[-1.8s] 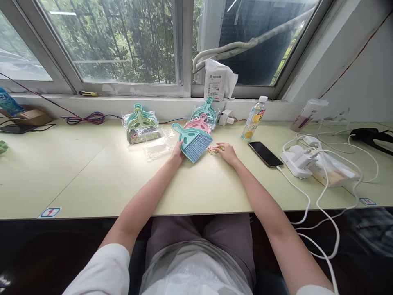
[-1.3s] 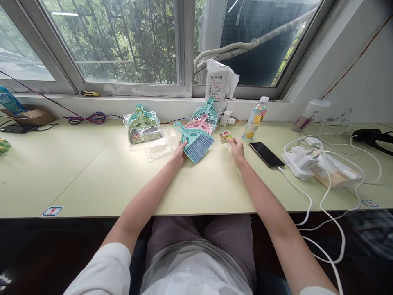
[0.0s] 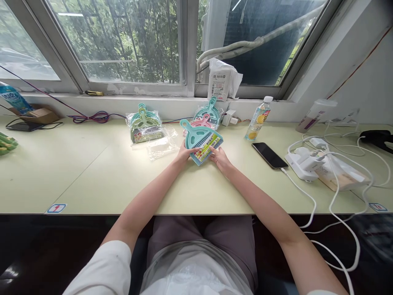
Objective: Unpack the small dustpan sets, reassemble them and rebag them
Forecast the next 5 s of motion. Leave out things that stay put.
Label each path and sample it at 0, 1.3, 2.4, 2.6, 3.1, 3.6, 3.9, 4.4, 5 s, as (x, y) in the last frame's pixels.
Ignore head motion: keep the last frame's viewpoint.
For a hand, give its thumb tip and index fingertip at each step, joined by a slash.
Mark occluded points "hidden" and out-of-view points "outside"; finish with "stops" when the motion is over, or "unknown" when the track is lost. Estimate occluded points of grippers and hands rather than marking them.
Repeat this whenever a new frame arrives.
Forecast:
teal dustpan and brush set: (201, 142) (202, 149) (205, 143) (205, 142) (207, 138) (209, 136) (211, 135) (208, 136) (211, 140)
colorful label card: (207, 148) (209, 150) (213, 146) (212, 146) (215, 142) (216, 142) (217, 143) (215, 143) (217, 150)
clear plastic bag: (162, 147) (159, 149) (180, 128) (182, 130) (183, 125) (193, 126) (199, 128) (203, 125) (208, 134)
left hand: (200, 148)/(193, 136) (174, 147)/(176, 145) (186, 137)/(192, 134) (190, 139)/(197, 137) (183, 131)/(178, 126) (202, 141)/(205, 136) (209, 148)/(203, 136) (205, 144)/(204, 138) (210, 151)/(208, 144)
right hand: (208, 147)/(209, 144) (208, 151)/(210, 148) (212, 146)/(214, 144) (211, 146)/(214, 144) (214, 143)/(216, 142) (214, 143)/(216, 142) (215, 143)/(217, 142) (213, 143)/(215, 142) (220, 141)/(222, 141)

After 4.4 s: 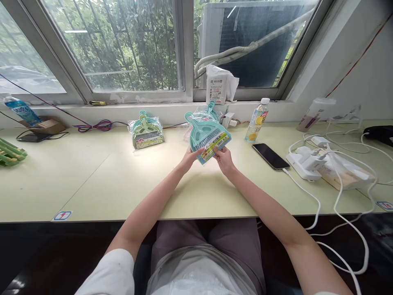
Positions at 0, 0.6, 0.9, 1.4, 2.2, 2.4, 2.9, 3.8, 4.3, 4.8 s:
teal dustpan and brush set: (208, 139) (211, 143) (213, 144) (213, 144) (198, 144) (199, 141) (204, 139) (206, 135) (191, 148) (197, 141)
colorful label card: (214, 146) (217, 153) (218, 153) (215, 152) (202, 150) (204, 149) (208, 146) (208, 144) (197, 155) (200, 149)
clear plastic bag: (201, 129) (207, 138) (211, 141) (211, 141) (196, 140) (197, 138) (203, 137) (205, 136) (191, 147) (197, 141)
left hand: (204, 147)/(204, 141) (210, 154)/(208, 147) (213, 160)/(209, 147) (209, 160)/(206, 147) (185, 136)/(200, 138) (192, 138)/(207, 140) (184, 136)/(203, 139) (202, 148)/(199, 141) unknown
right hand: (213, 146)/(214, 145) (220, 143)/(221, 144) (222, 143)/(223, 144) (225, 140)/(222, 144) (208, 151)/(208, 147) (208, 150)/(208, 145) (211, 147)/(214, 143) (213, 146)/(213, 141) (201, 156)/(201, 151) (205, 152)/(204, 147)

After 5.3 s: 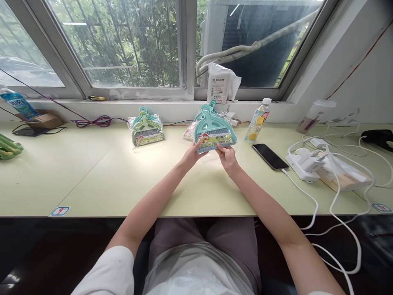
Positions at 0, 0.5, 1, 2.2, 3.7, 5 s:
teal dustpan and brush set: (213, 133) (194, 143) (195, 140) (205, 138) (205, 140) (177, 134)
colorful label card: (215, 140) (199, 151) (199, 148) (207, 144) (207, 146) (178, 143)
clear plastic bag: (213, 135) (194, 144) (195, 142) (205, 140) (205, 142) (178, 136)
left hand: (201, 140)/(204, 135) (193, 142)/(201, 143) (192, 142)/(201, 140) (196, 148)/(196, 140) (199, 156)/(198, 146) (166, 145)/(164, 146)
right hand: (216, 144)/(219, 138) (204, 153)/(204, 148) (205, 151)/(204, 146) (216, 148)/(214, 146) (219, 144)/(220, 142) (189, 143)/(194, 138)

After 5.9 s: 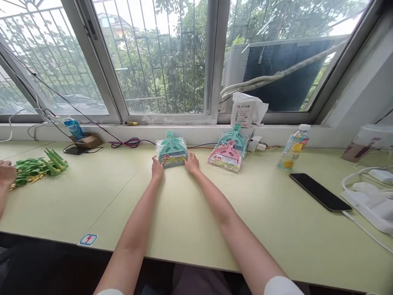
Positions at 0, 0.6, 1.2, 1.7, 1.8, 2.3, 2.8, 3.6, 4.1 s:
teal dustpan and brush set: (173, 151) (176, 151) (175, 150) (175, 147) (175, 148) (177, 150) (191, 164) stops
colorful label card: (173, 160) (180, 159) (179, 158) (179, 155) (179, 155) (182, 158) (194, 177) stops
clear plastic bag: (173, 152) (177, 151) (176, 150) (176, 148) (176, 149) (179, 151) (196, 170) stops
pink dustpan: (225, 156) (229, 155) (237, 169) (240, 176) (239, 177) (245, 176) (248, 171) (238, 169) (247, 169)
pink brush with white bristles: (225, 157) (228, 156) (235, 169) (237, 177) (237, 178) (243, 177) (245, 172) (237, 169) (247, 170)
colorful label card: (223, 163) (227, 162) (237, 177) (244, 186) (243, 186) (251, 185) (255, 183) (250, 180) (262, 175)
clear plastic bag: (225, 157) (230, 157) (239, 171) (242, 179) (242, 180) (249, 179) (256, 177) (240, 175) (206, 163)
left hand: (163, 163)/(158, 157) (170, 162)/(168, 153) (179, 162)/(178, 162) (177, 161)/(177, 159) (177, 161)/(177, 159) (180, 162)/(181, 163) (227, 167)/(227, 172) (224, 172)/(225, 165) (184, 159)/(191, 159)
right hand: (185, 158)/(187, 151) (239, 161)/(240, 164) (249, 171)/(248, 177) (252, 173)/(250, 177) (252, 173)/(250, 177) (258, 171)/(255, 175) (264, 165)/(256, 168) (245, 172)/(247, 171) (257, 171)/(261, 168)

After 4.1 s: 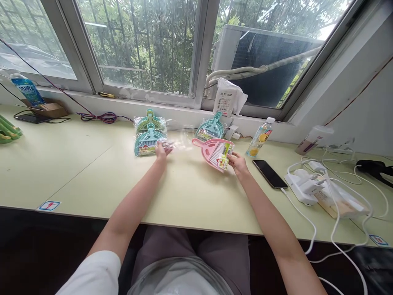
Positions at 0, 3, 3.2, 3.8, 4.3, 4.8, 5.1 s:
pink dustpan: (216, 152) (206, 163) (197, 161) (200, 167) (200, 167) (210, 171) (217, 175)
pink brush with white bristles: (216, 153) hidden (244, 152) (234, 169) (234, 169) (237, 169) (246, 159)
colorful label card: (225, 157) (271, 172) stops
left hand: (161, 139)/(168, 140) (199, 154)/(203, 152) (189, 152)/(192, 153) (182, 147)/(182, 154) (176, 144)/(175, 150) (196, 160)/(192, 167) (201, 165)/(198, 173)

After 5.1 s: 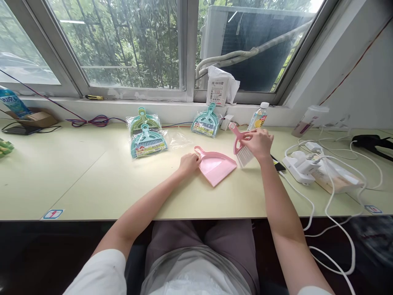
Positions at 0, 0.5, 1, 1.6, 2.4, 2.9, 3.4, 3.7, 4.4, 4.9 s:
pink dustpan: (216, 166) (226, 170) (225, 170) (226, 169) (211, 160) (199, 148) (199, 150) (201, 150) (211, 143) (217, 142)
pink brush with white bristles: (243, 147) (227, 167) (226, 167) (227, 167) (210, 160) (200, 149) (198, 153) (199, 151) (211, 143) (217, 143)
colorful label card: (274, 162) (274, 162) (274, 162) (274, 162) (274, 162) (266, 156) (206, 147) (203, 156) (218, 148) (223, 146)
clear plastic bag: (179, 139) (179, 139) (179, 139) (179, 139) (179, 139) (179, 139) (179, 139) (179, 139) (179, 143) (186, 150)
left hand: (199, 158)/(196, 166) (211, 167)/(210, 164) (202, 161)/(205, 159) (199, 160)/(203, 162) (208, 154)/(207, 144) (193, 150)/(192, 146) (195, 144)/(200, 141) (199, 152)/(199, 142) (188, 150)/(190, 143) (183, 153)/(187, 156)
right hand: (240, 138)/(243, 138) (217, 159)/(219, 158) (213, 160)/(215, 160) (214, 161)/(215, 161) (210, 146)/(210, 149) (249, 151)/(255, 150) (204, 152)/(197, 144) (203, 157)/(197, 149) (215, 146)/(218, 143) (221, 146)/(223, 142)

